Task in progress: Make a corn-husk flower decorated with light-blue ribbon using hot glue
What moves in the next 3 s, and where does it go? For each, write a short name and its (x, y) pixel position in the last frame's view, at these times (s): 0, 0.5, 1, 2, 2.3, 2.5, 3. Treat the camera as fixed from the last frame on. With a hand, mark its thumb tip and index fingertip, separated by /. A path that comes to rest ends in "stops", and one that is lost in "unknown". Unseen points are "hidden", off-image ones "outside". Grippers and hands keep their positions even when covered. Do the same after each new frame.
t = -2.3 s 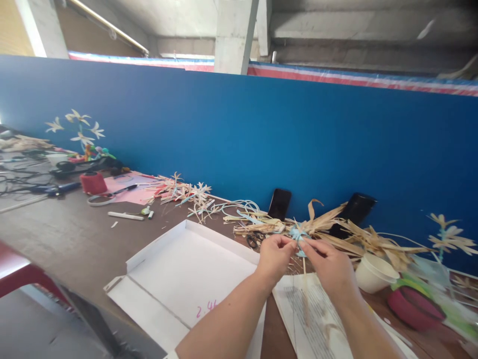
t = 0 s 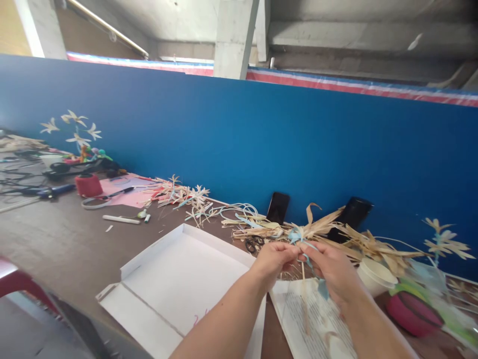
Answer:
right hand: (301, 242)/(295, 248) (303, 246)/(299, 244) (300, 249)/(296, 246) (302, 247)/(299, 246) (302, 249)/(299, 245) (298, 247)/(297, 246) (309, 239)/(306, 242)

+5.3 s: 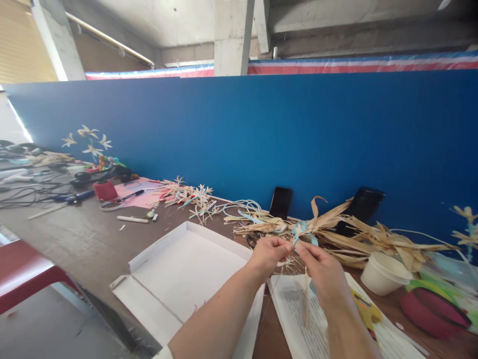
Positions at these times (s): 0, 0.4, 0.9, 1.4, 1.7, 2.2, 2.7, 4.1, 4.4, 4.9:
left hand: (296, 245)/(292, 250) (291, 245)/(290, 249) (288, 244)/(289, 250) (294, 248)/(299, 253) (300, 246)/(304, 252) (302, 249)/(297, 254) (302, 250)/(299, 254) (292, 245)/(292, 249) (287, 246)/(291, 254) (288, 247)/(292, 253)

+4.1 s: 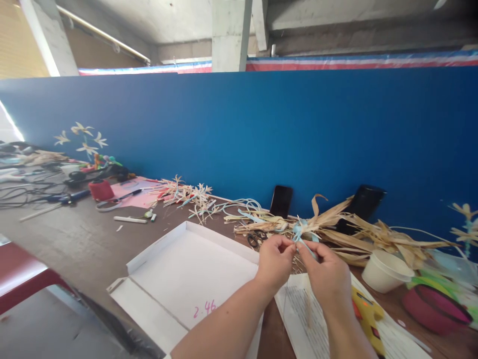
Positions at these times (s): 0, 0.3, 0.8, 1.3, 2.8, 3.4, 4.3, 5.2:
left hand: (295, 245)/(295, 248) (289, 246)/(293, 253) (290, 247)/(295, 252) (301, 248)/(309, 249) (301, 249)/(298, 253) (301, 248)/(301, 251) (307, 247)/(304, 253) (297, 246)/(299, 252)
right hand: (300, 244)/(301, 244) (295, 240)/(298, 245) (299, 243)/(302, 243) (308, 242)/(309, 244) (303, 245)/(301, 243) (303, 241)/(304, 246) (311, 243)/(304, 242) (301, 241)/(304, 244)

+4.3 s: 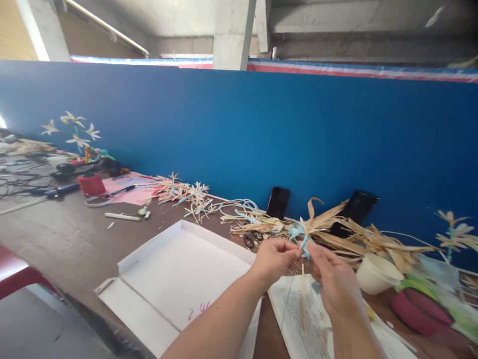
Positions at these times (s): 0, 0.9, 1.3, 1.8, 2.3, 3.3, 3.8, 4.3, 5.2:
left hand: (305, 250)/(301, 256) (295, 249)/(297, 255) (291, 249)/(295, 256) (304, 252)/(308, 257) (308, 255)/(302, 259) (295, 240)/(296, 241) (287, 235)/(290, 240) (289, 242)/(289, 244) (284, 245)/(282, 250)
right hand: (309, 246)/(301, 244) (299, 243)/(301, 247) (299, 242)/(301, 247) (309, 245)/(308, 246) (305, 246)/(302, 246) (308, 244)/(305, 244) (316, 240)/(313, 243) (284, 249)/(285, 253) (285, 254)/(282, 256)

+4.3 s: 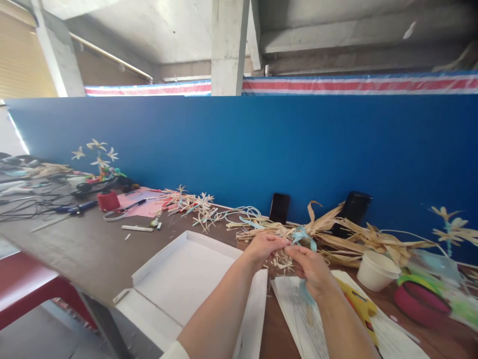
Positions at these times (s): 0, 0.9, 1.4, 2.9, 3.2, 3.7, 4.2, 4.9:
left hand: (289, 241)/(290, 244) (285, 244)/(284, 250) (287, 247)/(284, 251) (286, 251)/(280, 254) (286, 251)/(279, 256) (286, 252)/(279, 255) (288, 248)/(279, 252) (291, 245)/(280, 247)
right hand: (285, 247)/(287, 252) (286, 252)/(284, 256) (288, 255)/(287, 257) (287, 257)/(286, 258) (288, 257)/(289, 262) (288, 258)/(287, 262) (288, 254)/(285, 255) (289, 249)/(286, 252)

